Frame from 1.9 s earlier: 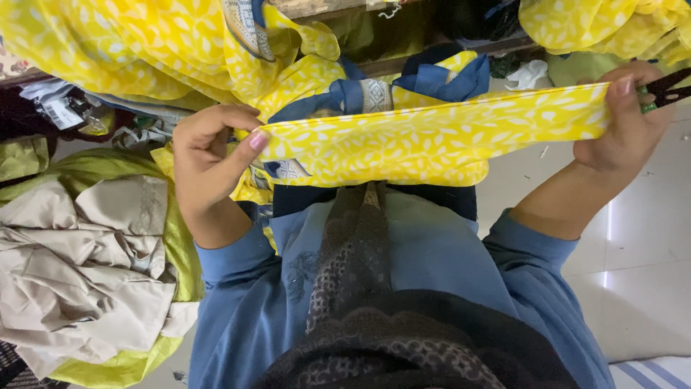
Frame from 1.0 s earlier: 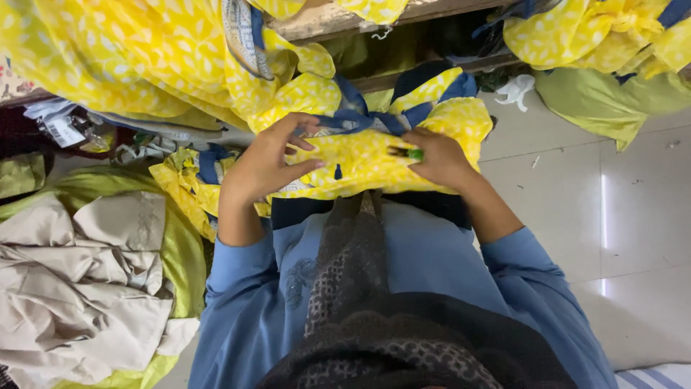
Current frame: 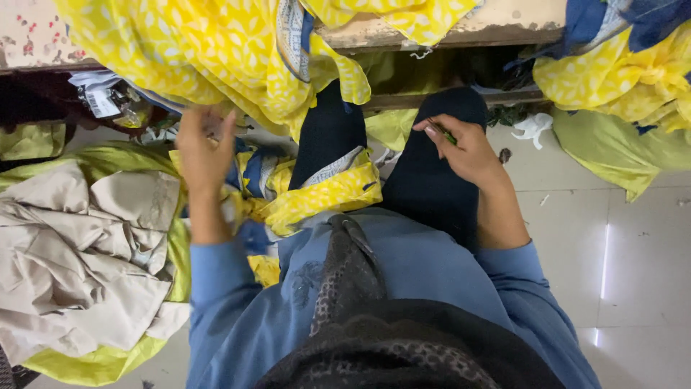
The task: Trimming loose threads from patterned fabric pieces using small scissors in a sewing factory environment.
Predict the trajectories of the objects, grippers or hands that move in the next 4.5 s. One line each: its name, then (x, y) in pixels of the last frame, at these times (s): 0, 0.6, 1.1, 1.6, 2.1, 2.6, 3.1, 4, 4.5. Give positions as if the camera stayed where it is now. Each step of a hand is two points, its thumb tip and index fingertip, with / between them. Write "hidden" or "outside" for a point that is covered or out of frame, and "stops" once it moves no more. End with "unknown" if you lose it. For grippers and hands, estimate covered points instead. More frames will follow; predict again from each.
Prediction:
green-handled thread snips: (445, 134) (375, 37) (440, 95) (497, 146) (543, 188) hidden hidden (412, 143) (472, 137)
yellow leaf-print fabric piece with blue trim: (297, 194) (277, 191) (244, 179) stops
yellow leaf-print fabric piece with blue trim: (216, 54) (268, 54) (369, 119) (531, 191) (405, 166) (436, 169) (457, 156) (356, 153) (381, 158)
left hand: (236, 124)/(215, 118) (359, 191)/(368, 145) (218, 104)/(174, 66) (367, 189)/(390, 148) (286, 149)/(289, 139) (467, 145)/(458, 131) (292, 111)/(260, 57) (366, 155)/(375, 149) (394, 155)/(403, 160)
right hand: (428, 129)/(420, 126) (346, 49)/(368, 7) (569, 196)/(555, 193) (642, 244)/(659, 230) (512, 177)/(513, 181) (664, 161)/outside unknown

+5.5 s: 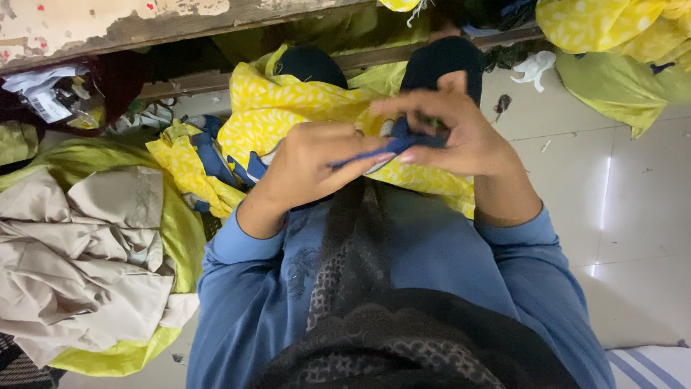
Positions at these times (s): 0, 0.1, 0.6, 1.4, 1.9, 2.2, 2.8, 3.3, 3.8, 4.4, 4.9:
green-handled thread snips: (435, 131) (442, 160) (465, 141) (517, 132) (425, 155) (486, 128) (432, 145) (429, 133) (420, 136) (470, 166) (430, 151)
yellow leaf-print fabric piece with blue trim: (335, 121) (333, 120) (331, 126) (349, 129) (328, 125) (332, 129) (326, 127) (329, 125) (328, 125) (324, 126) (332, 127)
left hand: (380, 149)/(388, 145) (366, 158)/(374, 164) (360, 184)/(361, 191) (347, 148)/(325, 141) (350, 127)/(331, 150) (342, 127)/(327, 152) (357, 135)/(361, 134) (358, 138)/(357, 141) (355, 136)/(355, 140) (361, 164)/(348, 192) (364, 164)/(350, 189)
right hand: (405, 153)/(389, 113) (405, 175)/(409, 159) (409, 157)/(402, 134) (475, 139)/(471, 138) (376, 149)/(383, 123) (429, 127)/(430, 109) (384, 149)/(392, 126) (416, 143)/(426, 123) (415, 148)/(424, 124) (424, 170)/(426, 156) (441, 196)/(426, 158)

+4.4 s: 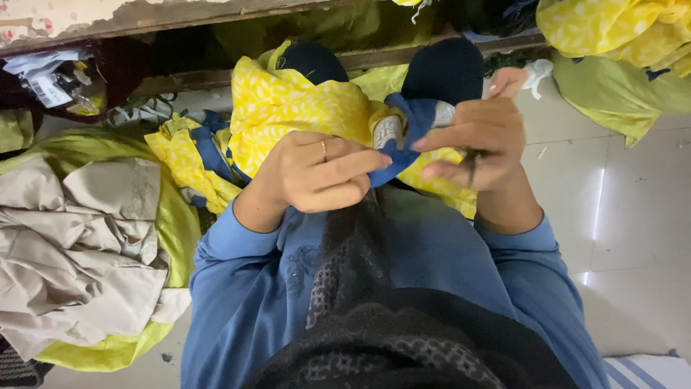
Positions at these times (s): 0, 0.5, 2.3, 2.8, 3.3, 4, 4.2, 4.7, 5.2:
green-handled thread snips: (470, 164) (431, 149) (424, 136) hidden hidden (451, 116) (477, 122) (465, 124) (425, 136)
yellow leaf-print fabric piece with blue trim: (329, 119) (337, 120) (383, 97) (456, 99) (409, 119) (394, 105) (388, 107) (381, 105) (381, 104)
left hand: (364, 157)/(350, 186) (367, 157)/(353, 182) (332, 106)/(332, 111) (315, 117)/(315, 90) (261, 136)/(255, 111) (382, 123)/(385, 117) (381, 143)/(388, 139) (383, 130)/(390, 137) (383, 139)/(390, 142)
right hand: (425, 167)/(427, 154) (441, 194)/(427, 156) (385, 157)/(405, 118) unknown

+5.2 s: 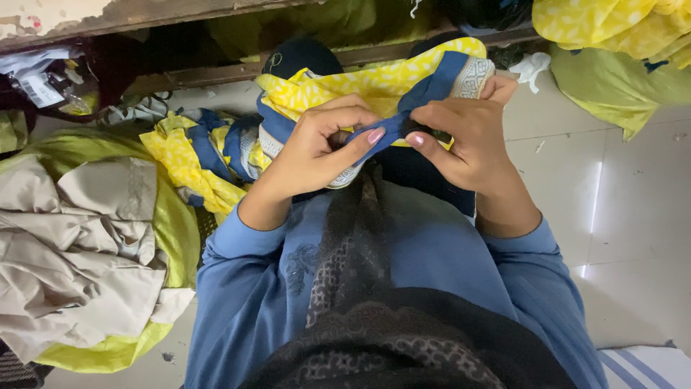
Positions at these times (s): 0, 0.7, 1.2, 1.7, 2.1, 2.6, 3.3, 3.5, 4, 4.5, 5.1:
green-handled thread snips: (423, 130) (472, 162) (422, 188) (425, 169) (423, 133) (416, 142) (433, 145) (472, 102) (394, 133) (394, 131) (442, 178)
yellow leaf-print fabric piece with blue trim: (378, 97) (376, 104) (374, 101) (374, 100) (372, 101) (375, 96) (370, 104) (367, 105) (368, 101) (364, 100) (363, 105)
left hand: (381, 134)/(388, 136) (363, 159)/(362, 168) (366, 142)/(368, 156) (364, 130)/(360, 155) (350, 121)/(350, 150) (380, 146)/(363, 143) (361, 141)/(361, 146) (356, 138)/(354, 145) (354, 136)/(349, 149) (356, 137)/(355, 148) (352, 160)/(355, 158)
right hand: (411, 131)/(415, 128) (422, 162)/(425, 155) (384, 165)/(402, 161) (387, 147)/(381, 147) (423, 137)/(429, 115) (398, 156)/(406, 121) (387, 140)/(388, 109) (447, 108)/(431, 82) (387, 133)/(411, 126) (396, 130)/(415, 119) (390, 168)/(387, 150)

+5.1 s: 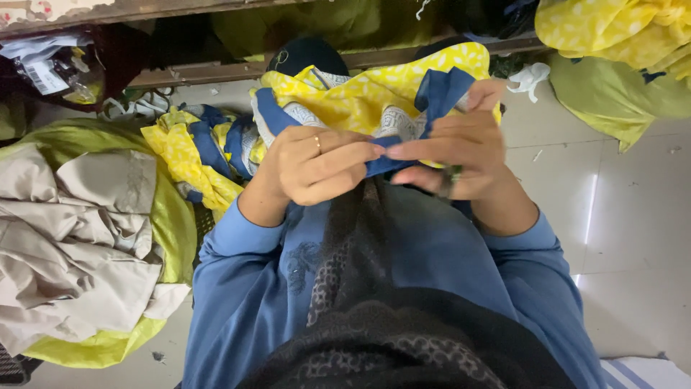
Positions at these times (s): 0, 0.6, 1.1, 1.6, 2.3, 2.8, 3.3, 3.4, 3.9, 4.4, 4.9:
green-handled thread snips: (448, 180) (453, 147) (419, 153) (422, 152) (421, 154) (647, 136) (649, 60) (649, 52) (450, 108) (536, 123) (512, 83)
yellow leaf-print fabric piece with blue trim: (373, 106) (367, 104) (368, 104) (367, 104) (367, 104) (413, 103) (427, 105) (426, 100) (383, 107) (386, 116) (396, 110)
left hand: (360, 159)/(363, 158) (367, 147)/(360, 173) (362, 159)/(361, 166) (362, 155)/(362, 163) (363, 155)/(360, 166) (308, 104)/(315, 67) (262, 111)/(251, 93) (274, 94)/(253, 73) (296, 90)/(300, 83) (304, 83)/(297, 65) (364, 71)/(367, 78)
right hand: (397, 169)/(394, 151) (416, 176)/(403, 126) (394, 163)/(392, 146) (403, 153)/(394, 146) (401, 146)/(393, 149) (597, 125)/(598, 108) unknown

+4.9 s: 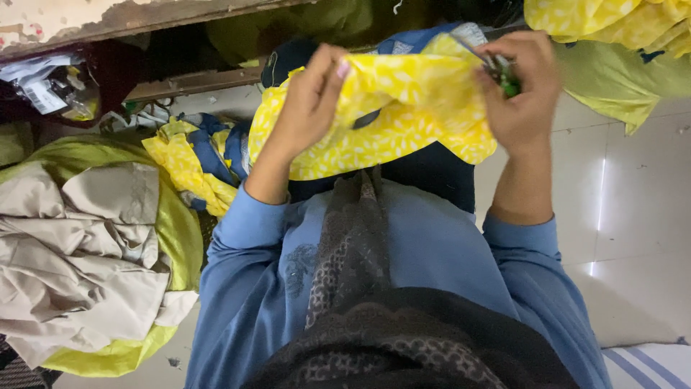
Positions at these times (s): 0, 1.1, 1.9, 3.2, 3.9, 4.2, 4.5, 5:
green-handled thread snips: (499, 71) (444, 102) (441, 111) (441, 126) (421, 128) stops
yellow leaf-print fabric piece with blue trim: (383, 106) (368, 116) (369, 113) (377, 105) stops
left hand: (347, 69)/(351, 76) (316, 112)/(322, 131) (321, 103)/(324, 109) (377, 144)/(336, 132) (353, 134)/(327, 132) (360, 140)/(334, 136) (355, 139)/(330, 140) (325, 120)/(315, 134)
right hand: (469, 73)/(473, 62) (417, 85)/(406, 65) (385, 105)/(395, 95) (384, 122)/(391, 119) (421, 143)/(419, 115) (407, 145)/(401, 131) (408, 135)/(403, 135) (415, 144)/(417, 127)

